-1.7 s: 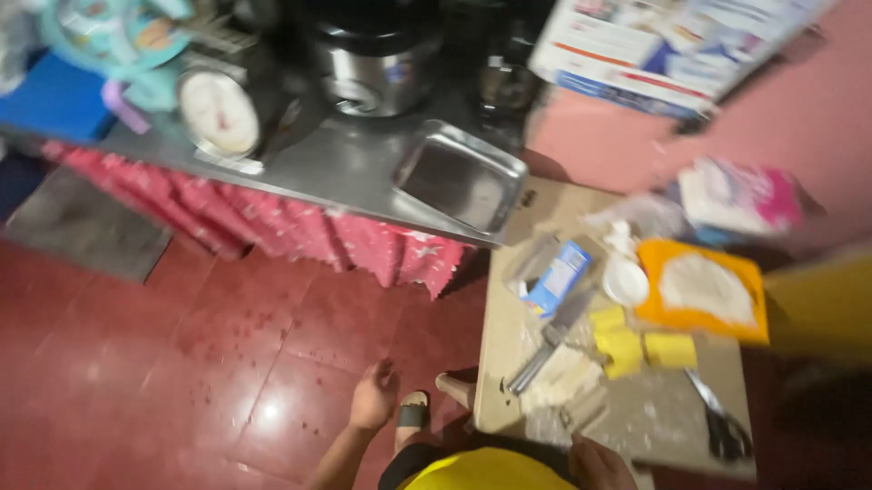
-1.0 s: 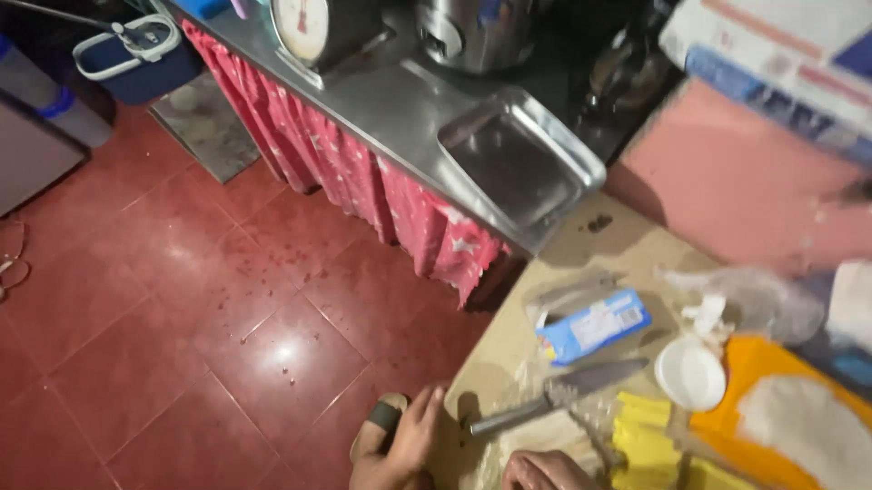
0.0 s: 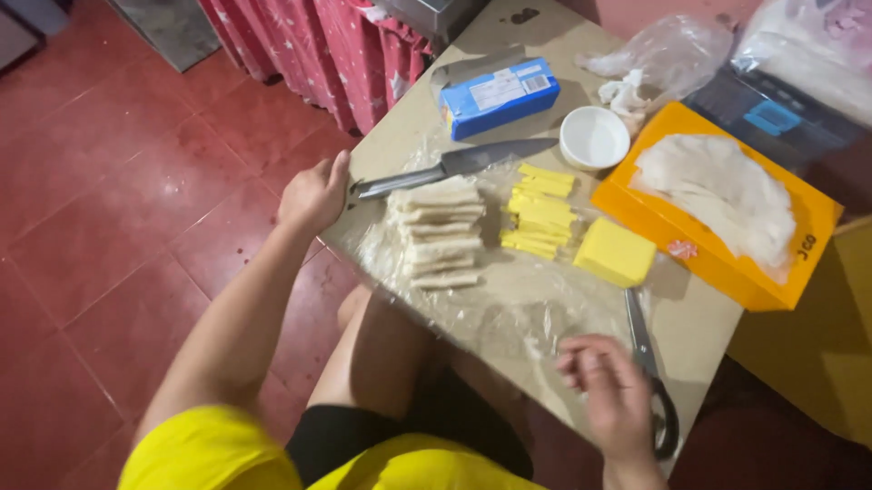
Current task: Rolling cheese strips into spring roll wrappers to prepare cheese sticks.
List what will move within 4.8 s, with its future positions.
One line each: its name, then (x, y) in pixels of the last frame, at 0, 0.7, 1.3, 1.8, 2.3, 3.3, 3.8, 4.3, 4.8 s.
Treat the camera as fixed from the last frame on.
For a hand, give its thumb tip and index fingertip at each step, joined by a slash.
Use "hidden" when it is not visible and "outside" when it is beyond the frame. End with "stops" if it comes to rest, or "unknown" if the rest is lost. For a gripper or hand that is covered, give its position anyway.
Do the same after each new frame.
rectangular steel tray: outside outside outside outside outside outside outside (358, 82) (428, 98)
blue cheese box: (499, 98) (499, 98) (499, 98) (499, 98) (499, 98) (499, 98) (458, 100) (535, 71) (542, 57)
left hand: (344, 154)/(341, 180) (312, 196)/(308, 213) (317, 197)/(315, 211) (307, 207)/(284, 178) (428, 261)/(415, 204) (399, 11)/outside (330, 12)/(317, 14) (286, 153)/(291, 149) (353, 151)/(365, 147)
right hand: (588, 356)/(565, 350) (526, 376)/(516, 367) (516, 334)/(505, 337) (512, 349)/(508, 340) (516, 344)/(513, 338) (496, 323)/(480, 319) (439, 151)/(426, 109) (526, 83)/(520, 55) (522, 182)/(532, 134)

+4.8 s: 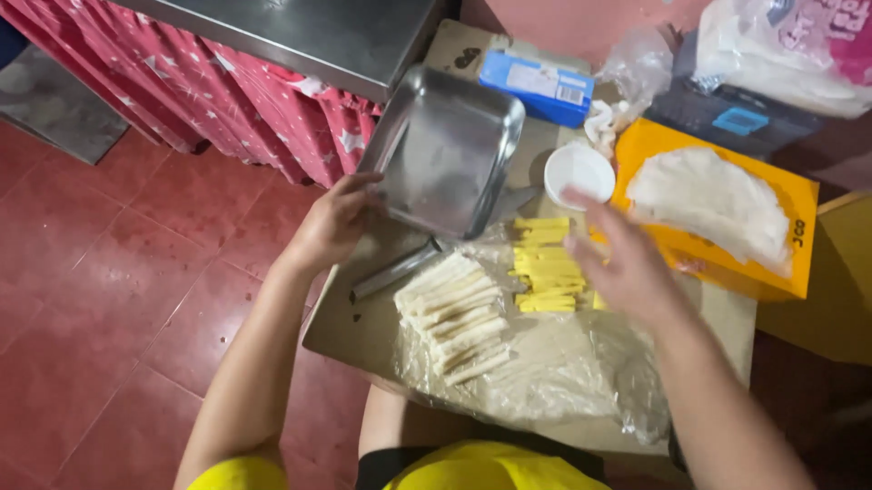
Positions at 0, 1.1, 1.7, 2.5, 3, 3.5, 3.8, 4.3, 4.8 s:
rectangular steel tray: (441, 151) (462, 166) stops
bunch of wrapped cheese sticks: (441, 289) (441, 289) (468, 293) (459, 298) (440, 283) (460, 296) (453, 285) (430, 233) (455, 187)
left hand: (370, 215)/(382, 210) (465, 344)/(442, 273) (458, 346)/(449, 297) (457, 345)/(445, 281) (455, 331)/(437, 284) (475, 342)/(443, 284) (468, 328)/(437, 280) (450, 281)/(420, 236) (431, 199)/(457, 173)
right hand: (561, 245)/(566, 194) (481, 350)/(501, 284) (514, 376)/(527, 330) outside unknown

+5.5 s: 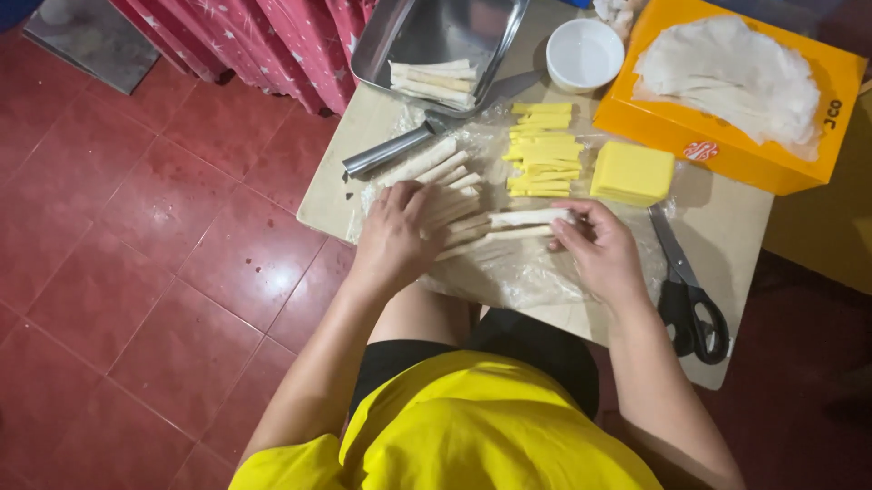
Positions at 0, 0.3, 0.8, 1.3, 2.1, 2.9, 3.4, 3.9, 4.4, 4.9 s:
bunch of wrapped cheese sticks: (447, 207) (448, 207) (442, 81) (453, 49) (447, 55) stops
thick wrapped cheese stick: (529, 216) (539, 243) (539, 247) (544, 243) (570, 241) (555, 245) (547, 242) (549, 239) (552, 253) (574, 256)
left hand: (440, 237)/(435, 192) (442, 236)/(433, 192) (430, 112)/(427, 71) (419, 42)/outside (551, 240)/(556, 225) (543, 233)/(545, 224) (532, 216)/(541, 195) (608, 81)/(593, 86) (555, 264)/(565, 218) (603, 282)/(587, 211)
right hand: (558, 227)/(558, 206) (548, 261)/(556, 236) (565, 261)/(565, 243) (566, 258)/(569, 240) (586, 255)/(600, 227) (561, 263)/(567, 253) (558, 254)/(553, 244) (560, 253)/(554, 238) (550, 257)/(551, 245) (555, 260)/(587, 230)

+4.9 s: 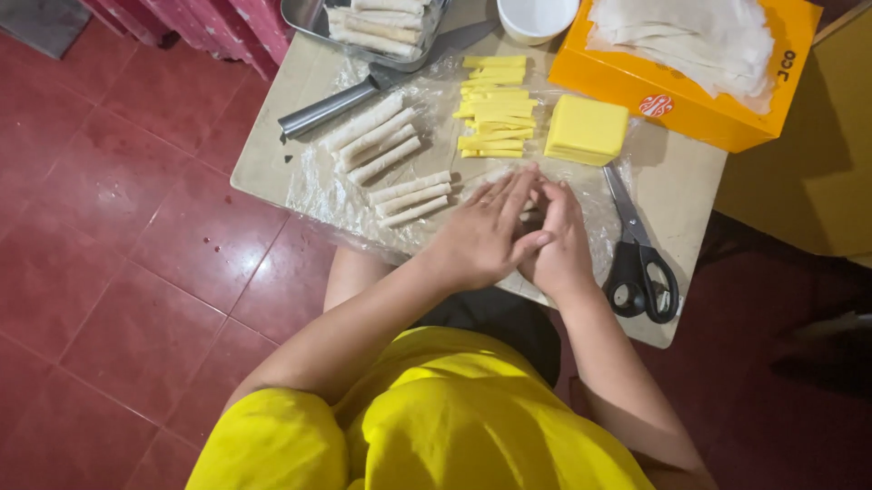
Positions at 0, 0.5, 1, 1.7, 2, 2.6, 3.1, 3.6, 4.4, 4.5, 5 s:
thick wrapped cheese stick: (525, 215) (498, 212) (490, 203) (491, 186) (490, 186) (492, 180) (503, 188) (517, 175) (544, 159) (552, 138) (548, 109)
left hand: (552, 240)/(535, 166) (482, 223)/(473, 224) (480, 216)/(473, 212) (479, 198)/(470, 199) (477, 189)/(467, 194) (472, 184)/(469, 187) (486, 191)/(478, 194) (514, 188)/(511, 161) (515, 155)/(521, 150) (526, 130)/(532, 123) (554, 21)/(544, 10)
right hand: (506, 222)/(538, 189) (518, 211)/(516, 204) (489, 225)/(489, 202) (515, 192)/(499, 185) (520, 193)/(499, 184) (520, 177)/(501, 178) (524, 193)/(515, 194) (540, 174)/(526, 160) (529, 171)/(536, 148) (548, 145)/(554, 127) (564, 119)/(569, 106)

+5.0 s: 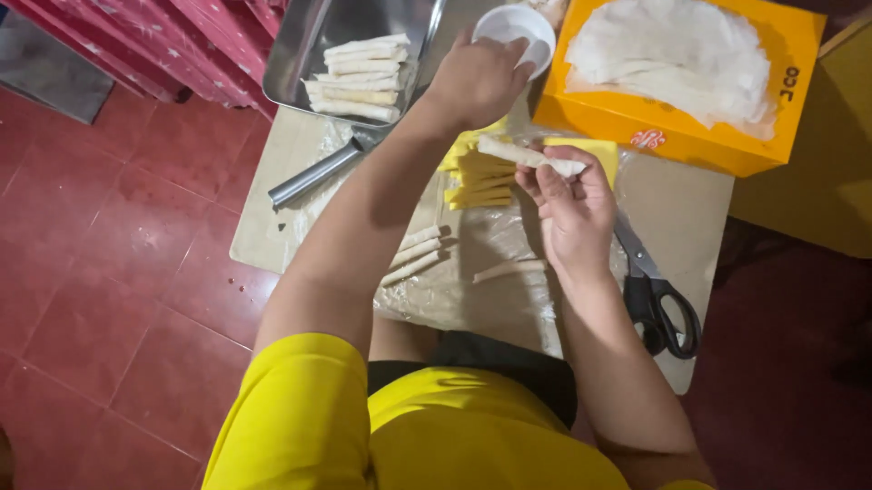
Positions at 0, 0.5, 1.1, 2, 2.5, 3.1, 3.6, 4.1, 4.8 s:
bunch of wrapped cheese sticks: (363, 197) (363, 197) (363, 197) (363, 197) (373, 191) (390, 195) (358, 110) (373, 48) (342, 37)
thick wrapped cheese stick: (531, 157) (545, 169) (548, 170) (375, 58) (368, 79) (368, 79) hidden hidden hidden
thin wrapped cheese stick: (508, 271) (508, 271) (508, 271) (508, 271) (508, 271) (503, 275) (523, 254) (439, 45) hidden
left hand: (532, 62)/(523, 49) (507, 171)/(548, 144) (520, 196)/(559, 169) (334, 49)/(339, 37) (381, 238)/(354, 177) (381, 238)/(366, 199) (323, 171)/(346, 123) (352, 63)/(376, 29) (340, 64)/(334, 24)
right hand: (545, 173)/(549, 158) (537, 169)/(545, 153) (537, 172)/(547, 157) (510, 196)/(532, 131) (519, 200)/(516, 175) (521, 288)/(517, 267) (542, 278)/(539, 254) (471, 71)/(480, 58) outside

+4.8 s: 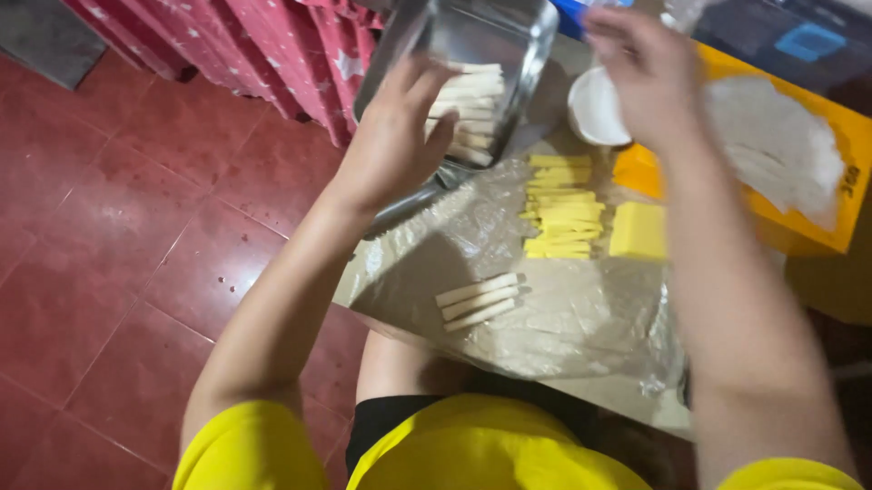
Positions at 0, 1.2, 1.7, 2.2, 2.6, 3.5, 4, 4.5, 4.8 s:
three wrapped cheese sticks: (478, 301) (482, 299) (482, 284) (460, 86) (458, 127) (458, 127) (458, 127) hidden hidden
white spring roll wrapper: (763, 147) (753, 121) (800, 133) outside (509, 339) stops
yellow cheese strip: hidden hidden hidden hidden (559, 250) (559, 250) (558, 249) (567, 269) (508, 330)
left hand: (453, 111)/(458, 73) (492, 310)/(500, 305) (510, 295)/(500, 272) (482, 132)/(496, 86) (463, 317)/(469, 289) (473, 342)/(475, 305) (458, 331)/(461, 303) (428, 336)/(433, 309) (428, 340)/(426, 327)
right hand: (594, 37)/(589, 15) (796, 140)/(806, 141) unknown

